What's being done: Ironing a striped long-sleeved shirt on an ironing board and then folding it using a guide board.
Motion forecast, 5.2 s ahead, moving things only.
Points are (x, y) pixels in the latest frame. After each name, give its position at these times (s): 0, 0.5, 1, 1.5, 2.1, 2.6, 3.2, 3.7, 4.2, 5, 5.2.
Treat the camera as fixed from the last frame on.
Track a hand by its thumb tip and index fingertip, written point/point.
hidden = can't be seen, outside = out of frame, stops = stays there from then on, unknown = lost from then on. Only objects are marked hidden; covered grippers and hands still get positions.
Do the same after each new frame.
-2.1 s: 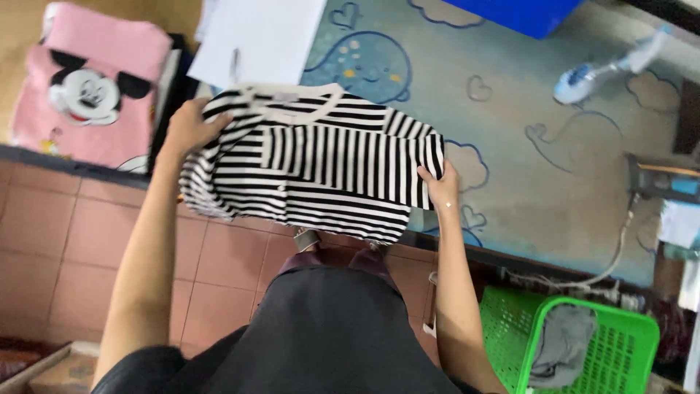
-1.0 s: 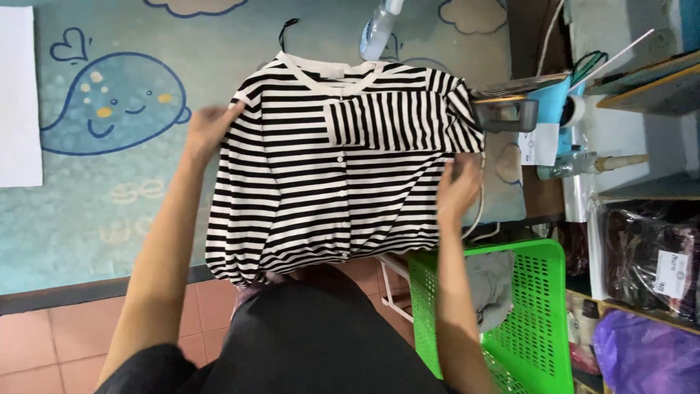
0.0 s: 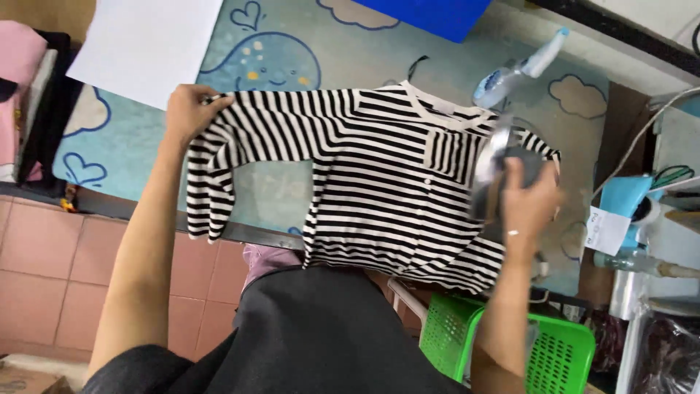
black-and-white striped long-sleeved shirt: (421, 192) (407, 180) (398, 176) (375, 163) (392, 175) (397, 178) (387, 165) (384, 175) (346, 179) (325, 161) (350, 163)
gray clothes iron: (503, 175) (343, 193) (344, 187) (319, 130) (285, 103) (310, 89) (282, 143) (213, 147) (159, 145) (235, 150) (315, 133)
left hand: (233, 97)/(222, 96) (183, 135)/(190, 139) (104, 161)/(99, 150) (77, 132)/(78, 134) (85, 137)/(72, 142) (276, 172)/(281, 161) (266, 183)/(263, 177) (126, 162)/(93, 141) (77, 176)/(63, 172) (144, 158)/(139, 130) (156, 165)/(146, 127)
right hand: (508, 157)/(529, 169) (334, 168)/(358, 177) (329, 168)/(357, 173) (303, 128)/(330, 119) (261, 111)/(276, 96) (285, 96)/(301, 78) (259, 167)/(262, 147) (182, 161)/(203, 147) (113, 145)/(145, 134) (212, 127)/(241, 137) (315, 101)/(332, 115)

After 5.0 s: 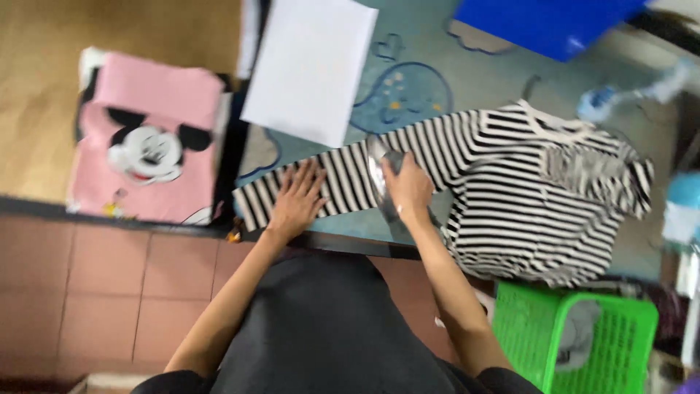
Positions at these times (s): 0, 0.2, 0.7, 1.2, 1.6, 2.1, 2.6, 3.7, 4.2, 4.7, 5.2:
black-and-white striped long-sleeved shirt: (536, 197) (551, 197) (552, 200) (567, 208) (606, 220) (576, 211) (553, 203) (565, 248) (503, 305) (514, 335) (428, 205)
gray clothes iron: (388, 177) (447, 154) (415, 222) (575, 264) outside (699, 225) stops
left hand: (328, 194)/(326, 169) (338, 200)/(332, 166) (310, 187)/(298, 159) (382, 215)/(368, 202) (565, 259)/(545, 264) (599, 254)/(585, 259) (552, 170)/(542, 155) (553, 273)/(535, 271) (547, 339)/(542, 345) outside (396, 132)/(390, 134)
right hand: (384, 161)/(401, 166) (459, 128)/(472, 140) (420, 198)/(428, 215) (585, 271)/(599, 271) outside (679, 233)/(694, 244) (603, 244)/(594, 240) (580, 213)/(578, 209) (469, 295)/(459, 289) (616, 246)/(615, 237) (593, 203)/(600, 204)

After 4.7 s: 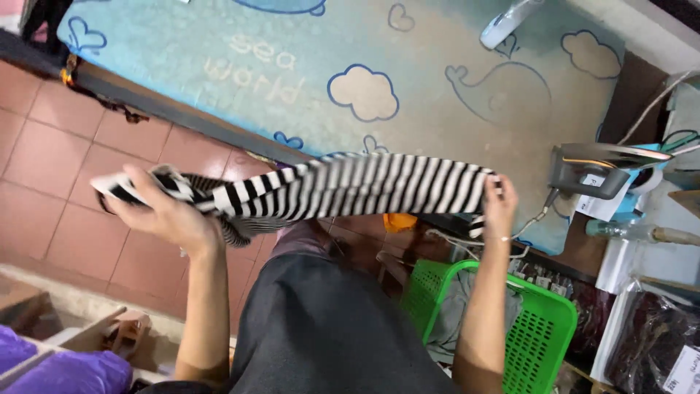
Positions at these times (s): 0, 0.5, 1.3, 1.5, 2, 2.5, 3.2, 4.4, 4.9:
black-and-white striped long-sleeved shirt: (284, 199) (292, 101) (295, 82) (303, 74) (307, 77) (288, 77) (292, 70) (314, 74) (315, 72)
gray clothes iron: (596, 170) (596, 170) (596, 170) (596, 170) (524, 150) (468, 146) (339, 54) (562, 134) (606, 114)
left hand: (126, 172)/(123, 170) (260, 6)/(255, 9) (410, 142)/(427, 109) (438, 154)/(458, 127) (430, 122)/(438, 100) (381, 72)/(381, 48) outside (466, 153)/(477, 123) (467, 151)/(478, 121)
right hand: (489, 179)/(496, 174) (494, 148)/(506, 154) (526, 170)/(534, 184) (556, 183)/(589, 206) (500, 145)/(525, 156) (444, 148)/(464, 147) (316, 46)/(333, 45) (564, 114)/(572, 135) (607, 120)/(609, 125)

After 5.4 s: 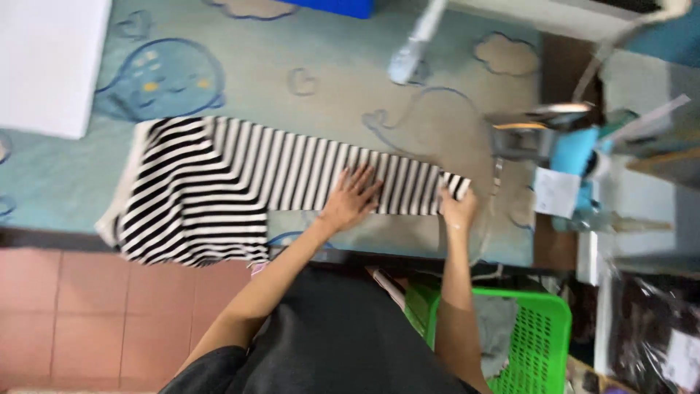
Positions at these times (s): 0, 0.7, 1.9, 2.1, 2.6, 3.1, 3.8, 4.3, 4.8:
black-and-white striped long-sleeved shirt: (208, 186) (187, 192) (289, 178) (319, 172) (311, 163) (314, 174) (309, 172) (278, 171) (252, 164)
gray clothes iron: (527, 131) (527, 131) (527, 131) (527, 131) (527, 131) (527, 131) (458, 130) (247, 160) (224, 178)
left hand: (379, 205)/(383, 182) (124, 213)/(101, 220) (219, 56)/(214, 48) (271, 36)/(261, 25) (245, 179)/(234, 159) (281, 226)/(270, 191) (136, 201)/(113, 191) (51, 157)/(38, 161) (10, 164)/(17, 174)
right hand: (443, 186)/(453, 184) (118, 185)/(143, 168) (492, 151)/(512, 150) (483, 139)/(495, 139) (410, 205)/(425, 222) (449, 194)/(475, 201) (459, 128)/(494, 131) (226, 142)/(256, 150) (205, 175)/(233, 171)

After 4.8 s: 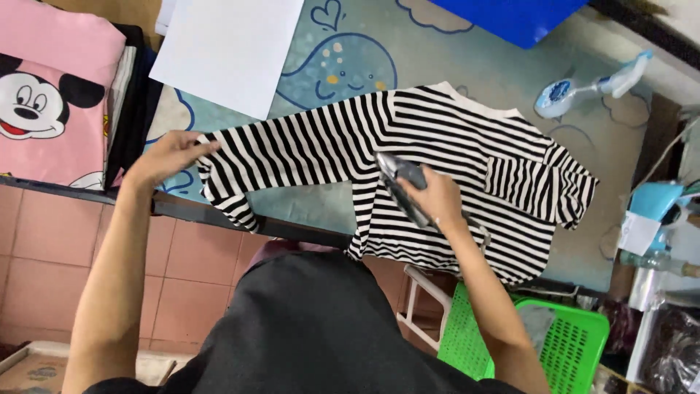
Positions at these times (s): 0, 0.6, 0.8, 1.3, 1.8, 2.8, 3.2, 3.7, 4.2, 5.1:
black-and-white striped long-sleeved shirt: (459, 186) (454, 187) (445, 187) (442, 193) (426, 201) (452, 195) (454, 192) (460, 194) (453, 192) (393, 180)
gray clothes iron: (408, 188) (371, 152) (359, 132) (288, 159) (212, 199) (383, 102) (507, 203) (636, 225) (626, 215) (626, 215)
left hand: (222, 146)/(221, 155) (200, 185)/(170, 202) (178, 220)/(164, 225) (107, 209)/(114, 220) (103, 206)/(104, 205) (289, 185)/(281, 155) (321, 185)/(303, 149) (397, 148)/(382, 120) (379, 123)/(365, 98) (244, 151)/(229, 143)
right hand: (394, 184)/(414, 182) (356, 156)/(365, 144) (342, 133)/(353, 120) (267, 174)/(277, 155) (200, 218)/(203, 198) (367, 82)/(390, 85) (518, 194)/(527, 200) (653, 236)/(656, 244) (584, 226)/(585, 235) (465, 94)/(473, 75)

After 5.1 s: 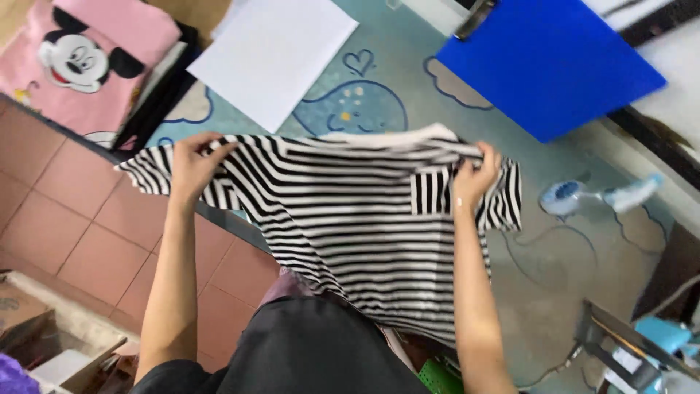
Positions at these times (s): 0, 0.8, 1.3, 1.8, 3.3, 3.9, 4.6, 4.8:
black-and-white striped long-sleeved shirt: (372, 219) (284, 135) (300, 147) (409, 188) (427, 201) (413, 195) (420, 193) (417, 190)
gray clothes iron: (623, 350) (623, 350) (623, 350) (623, 350) (612, 339) (444, 294) (339, 200) (357, 227)
left hand: (240, 147)/(229, 136) (202, 197)/(170, 202) (278, 252)/(264, 247) (439, 310)/(413, 290) (475, 302)/(483, 273) (318, 206)/(289, 187) (282, 222)/(274, 230) (303, 219)/(303, 207)
right hand: (468, 160)/(478, 145) (371, 85)/(377, 70) (428, 165)/(441, 164) (549, 135)/(564, 126) (609, 339)/(620, 359) (426, 294)/(443, 289) (314, 192)/(334, 190) (340, 218)/(360, 221)

